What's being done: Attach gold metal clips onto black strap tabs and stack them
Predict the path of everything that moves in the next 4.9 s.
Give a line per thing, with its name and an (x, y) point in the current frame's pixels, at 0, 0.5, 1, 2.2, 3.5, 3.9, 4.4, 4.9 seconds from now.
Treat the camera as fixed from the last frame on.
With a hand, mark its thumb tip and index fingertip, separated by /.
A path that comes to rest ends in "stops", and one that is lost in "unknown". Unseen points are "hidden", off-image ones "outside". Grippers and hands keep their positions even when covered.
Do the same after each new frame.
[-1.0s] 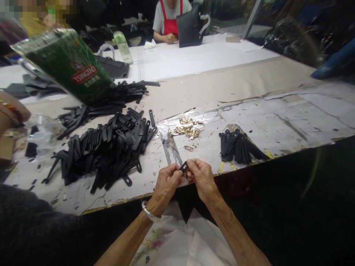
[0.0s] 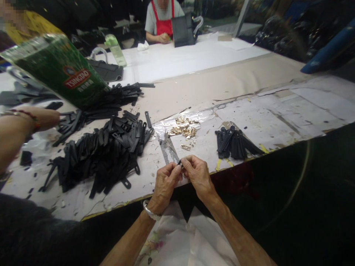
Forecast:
black strap tab: (179, 166) (177, 180) (179, 167) hidden hidden hidden hidden hidden
black strap tab: hidden hidden hidden (148, 130) (173, 175) (167, 175) (170, 177) (165, 183)
gold metal clip: hidden hidden hidden (184, 126) (185, 150) (185, 160) (185, 162) (184, 163)
left hand: (181, 165)/(181, 177) (179, 171)/(184, 178) (182, 169)/(182, 177) (149, 133)/(150, 132) (169, 159)/(174, 156) (173, 159)/(174, 158) (170, 161)/(170, 159) (164, 164)/(160, 164)
right hand: (181, 158)/(183, 166) (179, 161)/(181, 167) (180, 162)/(182, 167) (185, 122)/(183, 126) (188, 151)/(184, 152) (183, 156)/(183, 149) (184, 158)/(185, 155) (186, 159)/(186, 155)

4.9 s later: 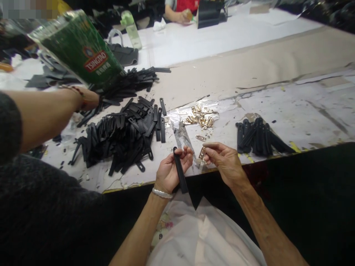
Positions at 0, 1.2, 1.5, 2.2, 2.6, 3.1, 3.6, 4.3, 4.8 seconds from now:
black strap tab: (180, 171) (192, 155) (192, 154) (192, 153) (196, 151) (196, 152) (197, 158) (199, 155) (201, 150)
gold metal clip: (202, 154) (197, 159) (196, 158) hidden hidden hidden hidden hidden hidden
left hand: (180, 153)/(176, 153) (192, 154)/(198, 150) (192, 154)/(198, 151) (198, 152)/(198, 155) (202, 151)/(202, 154) (203, 153)/(200, 152) (202, 163)/(201, 160) (206, 156)/(202, 160) (207, 152)/(206, 158)
right hand: (205, 149)/(204, 145) (199, 153)/(196, 151) (197, 153)/(195, 150) (199, 150)/(198, 151) (203, 149)/(202, 149) (201, 149)/(201, 153) (205, 148)/(206, 153) (207, 146)/(205, 153) (209, 146)/(208, 148)

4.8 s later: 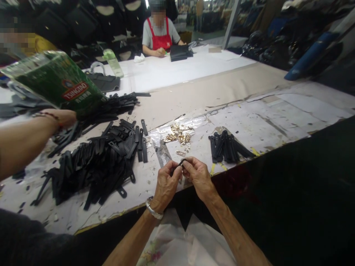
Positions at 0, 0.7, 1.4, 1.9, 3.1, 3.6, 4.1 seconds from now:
black strap tab: (179, 165) (179, 172) (175, 162) (174, 178) (219, 150) (209, 154) (209, 154)
left hand: (182, 166)/(182, 172) (185, 162)/(185, 168) (175, 158)/(177, 167) unknown
right hand: (183, 161)/(183, 162) (187, 155)/(185, 161) (175, 158)/(178, 162) (174, 158)/(177, 164) (216, 132)/(216, 139) (198, 127)/(197, 130) unknown

